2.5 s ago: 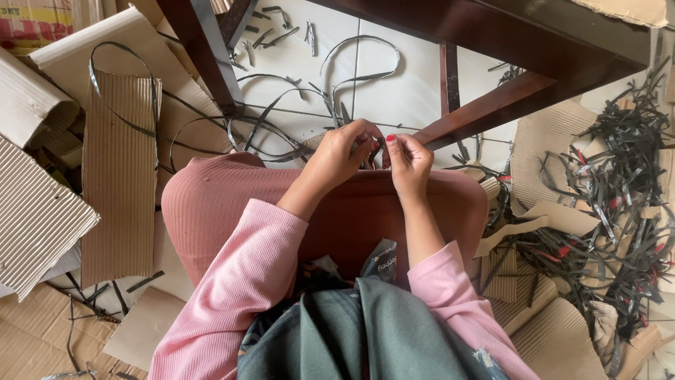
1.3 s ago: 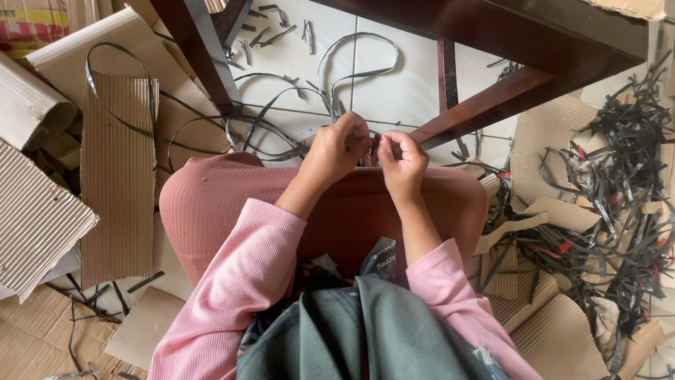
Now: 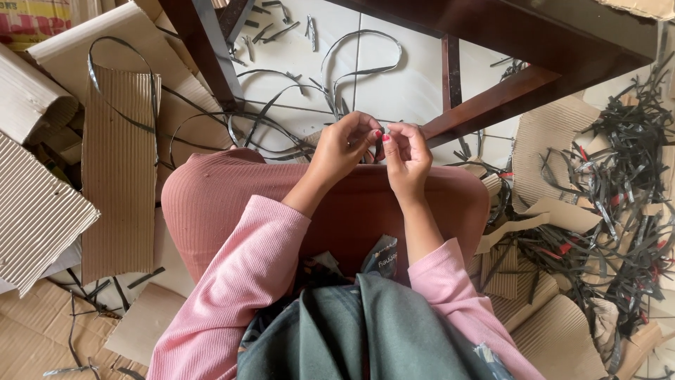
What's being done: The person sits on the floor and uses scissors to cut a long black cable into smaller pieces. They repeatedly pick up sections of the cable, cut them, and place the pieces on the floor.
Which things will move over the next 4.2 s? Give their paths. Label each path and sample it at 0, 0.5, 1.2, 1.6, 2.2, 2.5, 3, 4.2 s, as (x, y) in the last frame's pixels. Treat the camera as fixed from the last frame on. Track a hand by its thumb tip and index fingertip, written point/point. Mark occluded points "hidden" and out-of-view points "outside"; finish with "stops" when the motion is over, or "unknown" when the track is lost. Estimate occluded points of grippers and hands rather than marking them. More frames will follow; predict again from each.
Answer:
left hand: (377, 134)/(378, 131) (375, 135)/(378, 131) (383, 137)/(386, 134) (386, 144)/(391, 133) (382, 139)/(381, 134) (380, 141)/(380, 136) (358, 112)/(363, 111) (361, 159)/(355, 153)
right hand: (389, 134)/(390, 127) (387, 133)/(388, 127) (390, 134)/(390, 137) (391, 134)/(393, 142) (388, 138)/(397, 130) (386, 137)/(389, 136) (407, 130)/(407, 130) (405, 129)/(410, 133)

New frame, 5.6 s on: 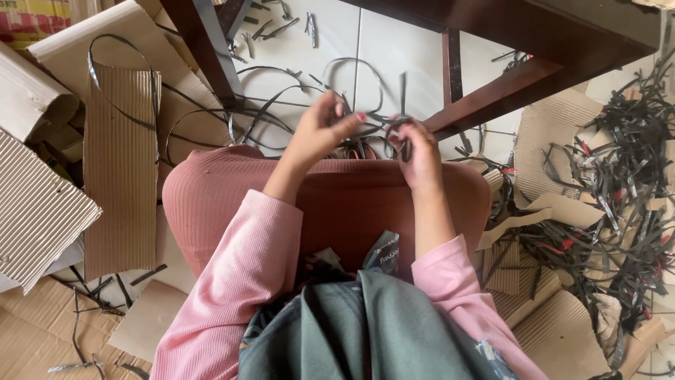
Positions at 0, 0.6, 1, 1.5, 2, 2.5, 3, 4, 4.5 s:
long black plastic strip: (384, 121) (353, 120) (373, 129) (380, 129) (388, 131) (370, 128) (377, 127) (379, 115) (390, 138)
left hand: (357, 117)/(343, 114) (318, 86)/(330, 77) (303, 74)/(314, 96) (366, 131)/(370, 132) (375, 150)/(351, 123) (345, 105)/(366, 104) (297, 79)/(316, 126) (330, 99)/(337, 90) (360, 156)/(359, 139)
right hand: (401, 121)/(405, 137) (369, 145)/(375, 148) (441, 120)/(440, 141) (395, 129)/(398, 130) (436, 116)/(422, 129) (378, 143)/(381, 148) (430, 114)/(426, 126) (401, 121)/(405, 126) (445, 121)/(434, 124)

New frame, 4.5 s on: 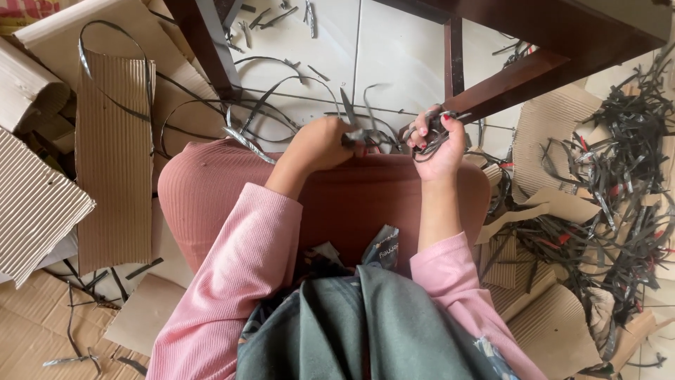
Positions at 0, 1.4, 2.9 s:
long black plastic strip: (388, 133) (363, 133) (327, 104)
left hand: (358, 151)/(357, 134) (323, 74)/(328, 96) (140, 82)/(137, 69)
right hand: (444, 116)/(433, 118) (386, 124)/(389, 135) (481, 127)/(484, 128)

